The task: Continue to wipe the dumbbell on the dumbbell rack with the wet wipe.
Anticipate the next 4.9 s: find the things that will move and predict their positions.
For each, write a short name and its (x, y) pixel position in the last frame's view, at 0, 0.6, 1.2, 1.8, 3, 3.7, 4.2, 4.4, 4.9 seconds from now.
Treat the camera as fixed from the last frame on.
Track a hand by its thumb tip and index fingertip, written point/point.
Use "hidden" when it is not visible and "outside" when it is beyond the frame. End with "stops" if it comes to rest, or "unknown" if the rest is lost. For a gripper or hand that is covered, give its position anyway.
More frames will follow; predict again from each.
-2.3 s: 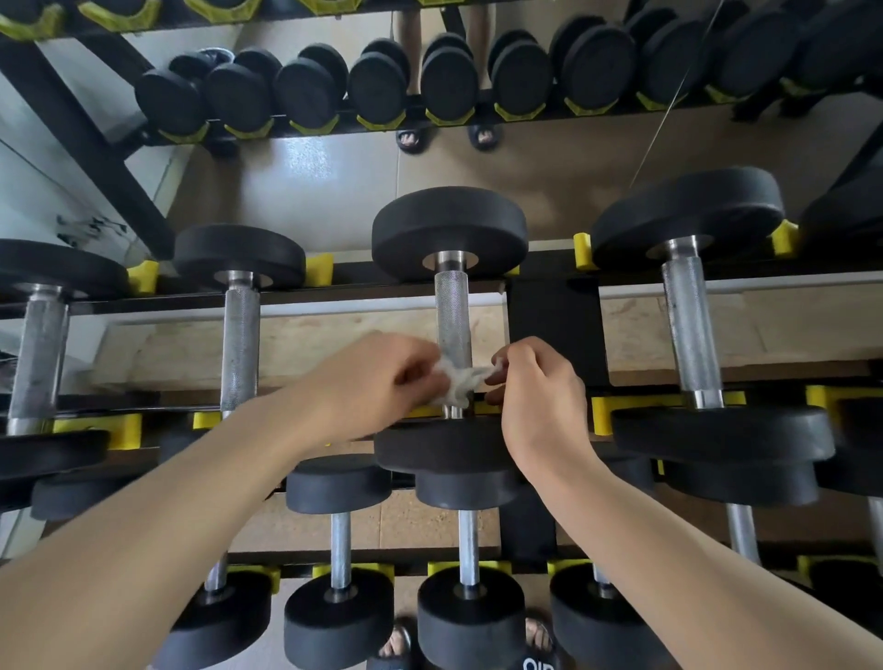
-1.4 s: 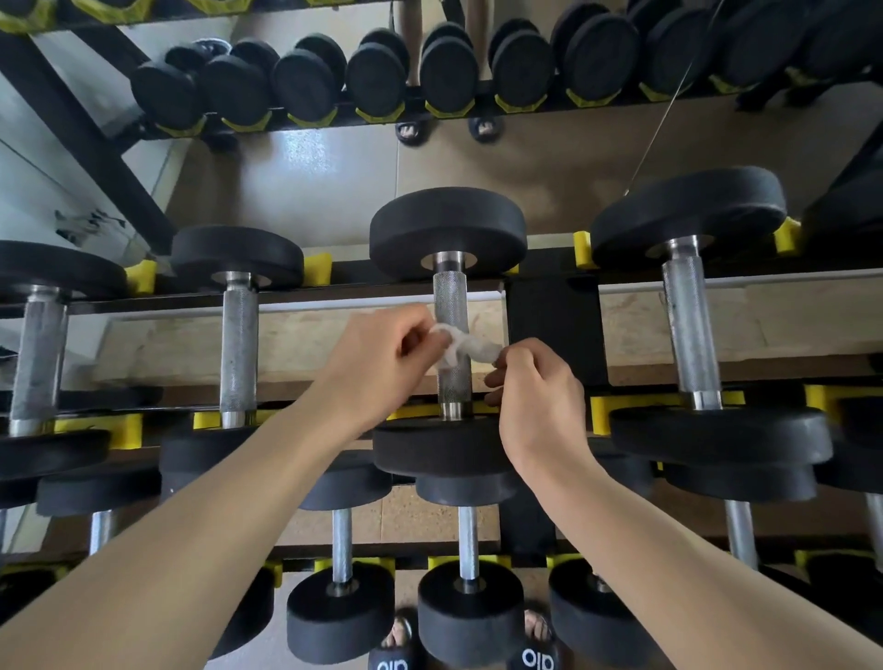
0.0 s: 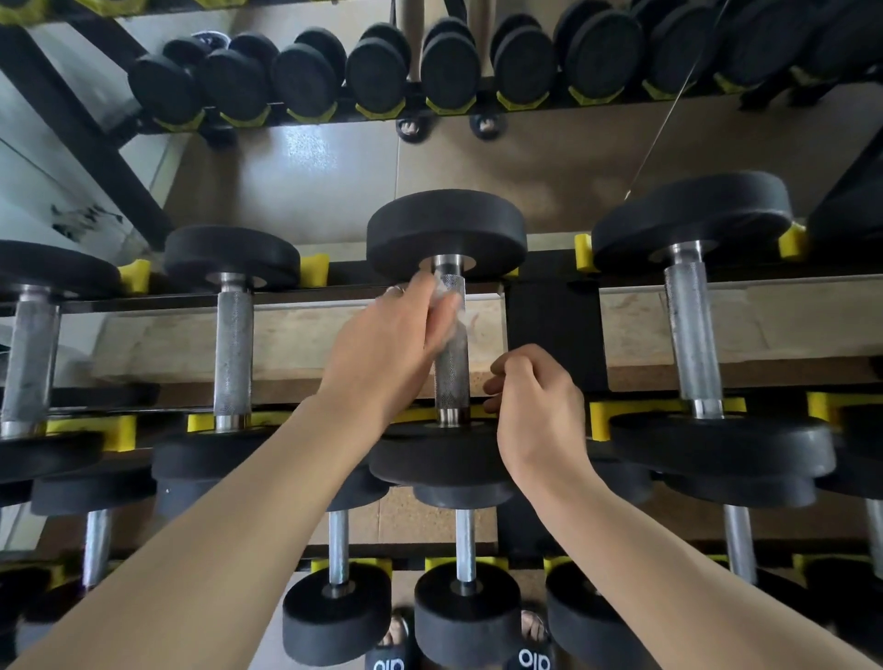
crumpled white wet wipe: (447, 293) (451, 333) (462, 370) (443, 288) (439, 296) (428, 298) (461, 387) (474, 378) (508, 355)
left hand: (454, 290)/(437, 305) (448, 305)/(420, 332) (456, 366)/(424, 386) (432, 264)/(418, 299) (449, 299)/(433, 294) (442, 306)/(429, 308) (460, 392)/(439, 393) (465, 349)/(447, 359) (479, 388)/(465, 398)

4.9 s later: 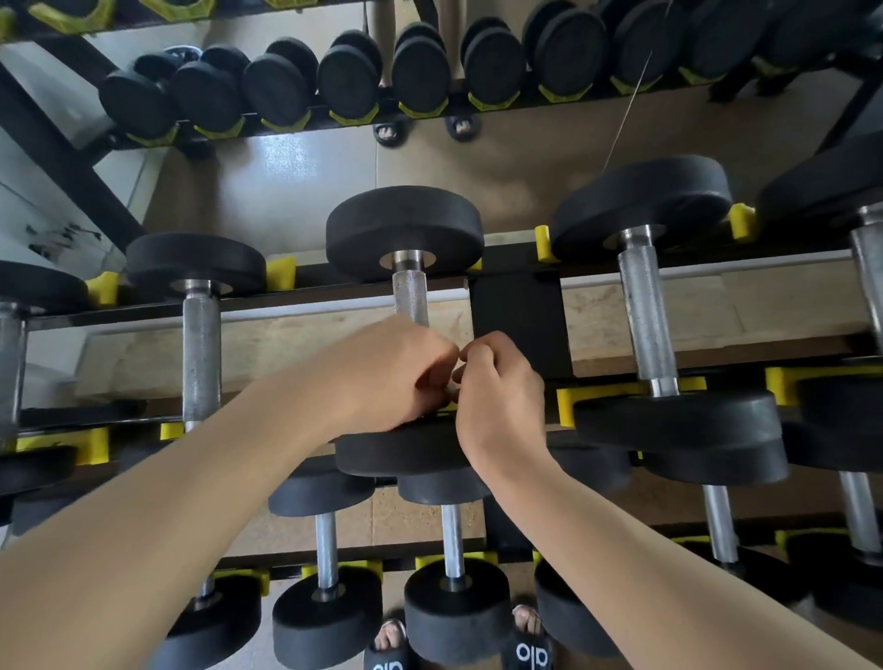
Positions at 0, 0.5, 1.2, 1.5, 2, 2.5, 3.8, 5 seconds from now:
crumpled white wet wipe: (467, 343) (500, 317) (719, 275) (696, 260) (656, 289) (676, 346) hidden hidden
left hand: (444, 378)/(427, 388) (502, 305)/(485, 312) (658, 283)/(626, 170) (663, 190)/(635, 135) (650, 173)/(652, 173) (650, 171)/(663, 164) stops
right hand: (490, 344)/(460, 358) (524, 303)/(502, 290) (688, 261)/(707, 248) (694, 254)/(704, 237) (669, 290)/(655, 279) (692, 354)/(671, 349) (637, 305)/(623, 305) (636, 311)/(628, 317)

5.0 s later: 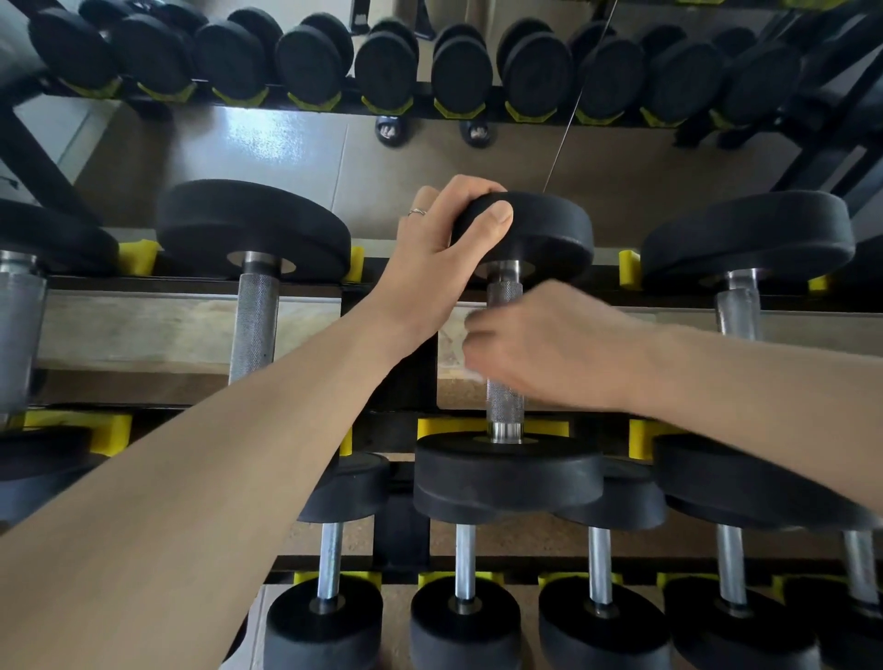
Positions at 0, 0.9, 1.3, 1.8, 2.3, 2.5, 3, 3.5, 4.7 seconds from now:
crumpled white wet wipe: hidden (534, 319) (531, 301) (514, 298) (497, 391) (503, 350) (489, 399) (496, 313) (747, 299)
left hand: (500, 207)/(515, 201) (508, 206)/(521, 200) (504, 206)/(518, 202) (503, 206)/(516, 199) (501, 208)/(515, 203) (500, 207)/(513, 204) (503, 208)/(517, 202) (500, 204)/(517, 202) (787, 198)/(780, 196)
right hand: (484, 350)/(480, 354) (547, 305)/(536, 305) (536, 295)/(527, 285) (533, 304)/(519, 292) (509, 398)/(498, 397) (508, 346)/(498, 342) (500, 409)/(492, 406) (501, 318)/(494, 321) (775, 307)/(751, 297)

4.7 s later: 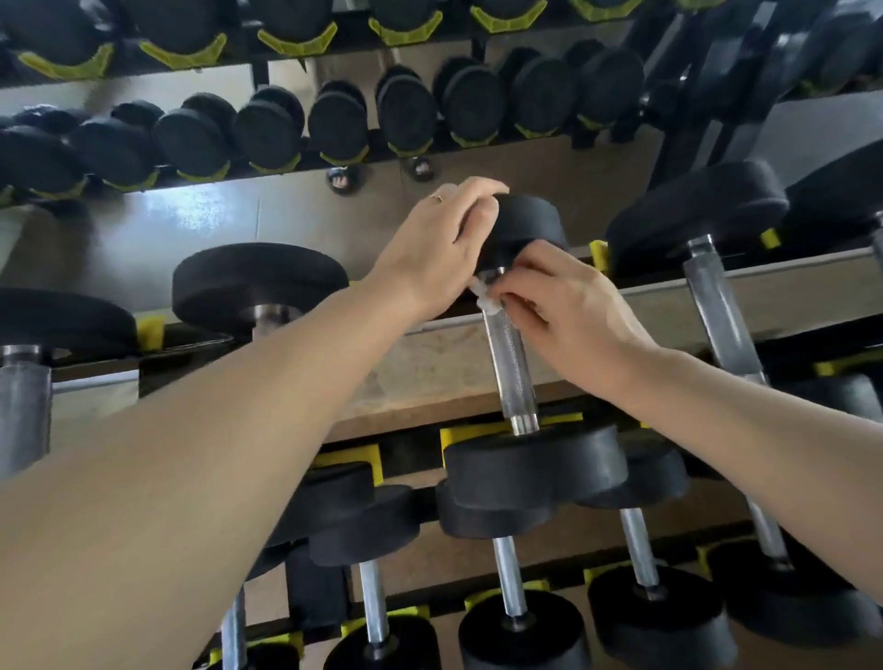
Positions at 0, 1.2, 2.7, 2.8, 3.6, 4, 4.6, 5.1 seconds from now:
crumpled white wet wipe: (486, 296) (495, 303) (521, 304) (522, 312) (522, 329) (527, 313) (527, 335) (531, 356)
left hand: (485, 201)/(500, 197) (466, 196)/(479, 207) (461, 197)/(471, 205) stops
right hand: (507, 299)/(492, 293) (505, 302)/(498, 304) (529, 322)/(527, 313) (528, 328)/(532, 326) (522, 329)/(521, 332) (524, 313)/(522, 312) (526, 334)/(530, 341) (526, 351)/(533, 357)

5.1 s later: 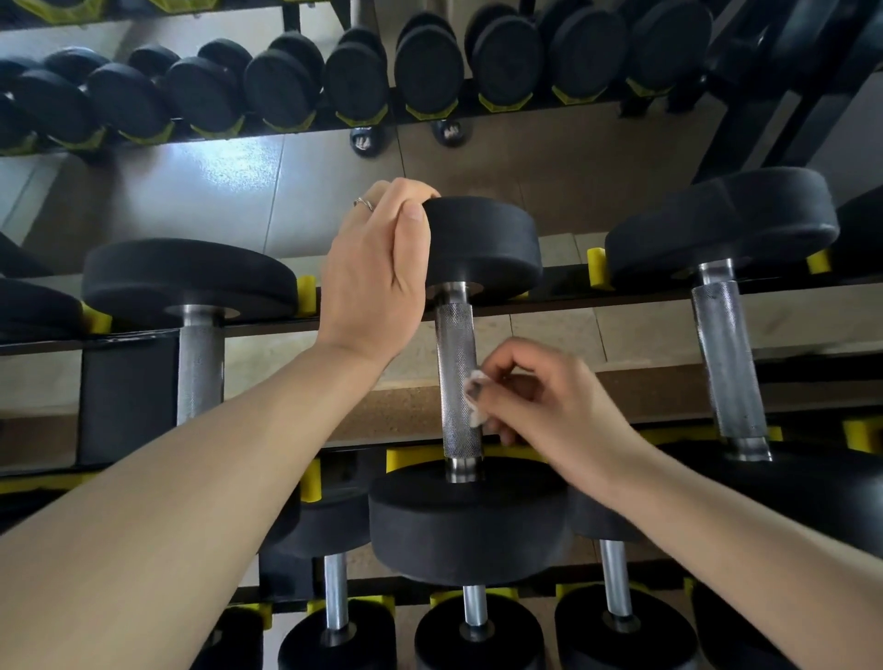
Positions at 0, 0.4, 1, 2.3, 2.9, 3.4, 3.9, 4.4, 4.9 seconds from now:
crumpled white wet wipe: (476, 395) (477, 391) (424, 425) (441, 362) (456, 339) (480, 341) (482, 406) (498, 444) (485, 346)
right hand: (470, 389)/(478, 395) (470, 380)/(480, 390) (426, 426)/(433, 429) (443, 361)/(451, 361) (456, 335)/(462, 337) (482, 341)/(469, 336) (483, 404)/(489, 413) (500, 436)/(501, 437) (493, 348)/(489, 348)

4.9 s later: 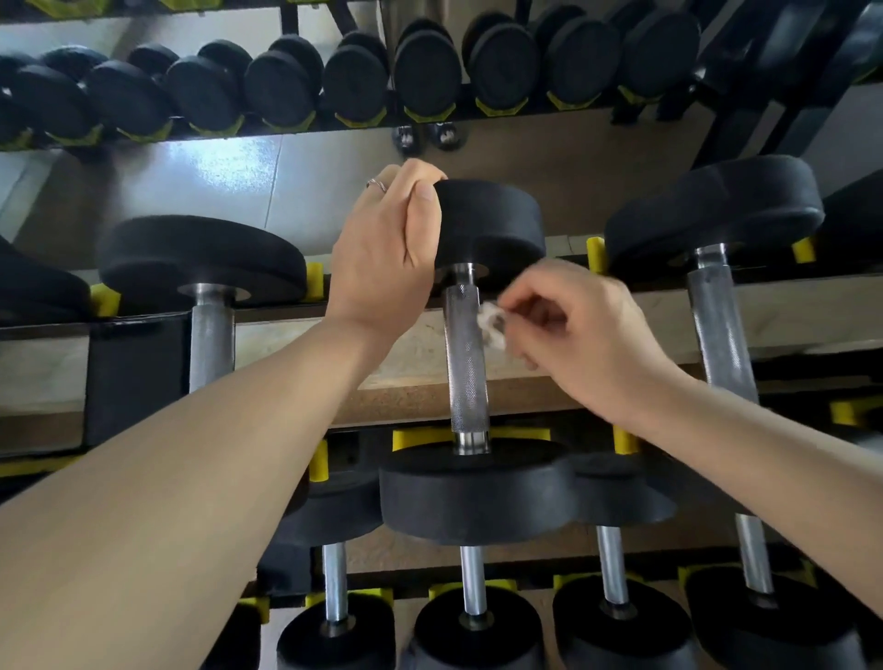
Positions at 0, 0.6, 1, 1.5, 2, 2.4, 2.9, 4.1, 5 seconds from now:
crumpled white wet wipe: (493, 323) (475, 357) (507, 385) (750, 289) (730, 338) (732, 329) (744, 374) (750, 337) (746, 348)
left hand: (411, 184)/(432, 199) (419, 243)/(378, 243) (481, 318)/(432, 342) (620, 321)/(604, 328) (751, 163)/(712, 176) (748, 157)/(710, 178) (752, 156)/(713, 178) (748, 158)/(711, 174) (743, 158)/(707, 174)
right hand: (500, 325)/(496, 324) (481, 359)/(476, 352) (508, 380)/(503, 381) (776, 283)/(753, 276) (749, 334)/(728, 327) (752, 336)/(750, 335) (760, 375)/(741, 373) (768, 341)/(747, 321) (761, 350)/(759, 345)

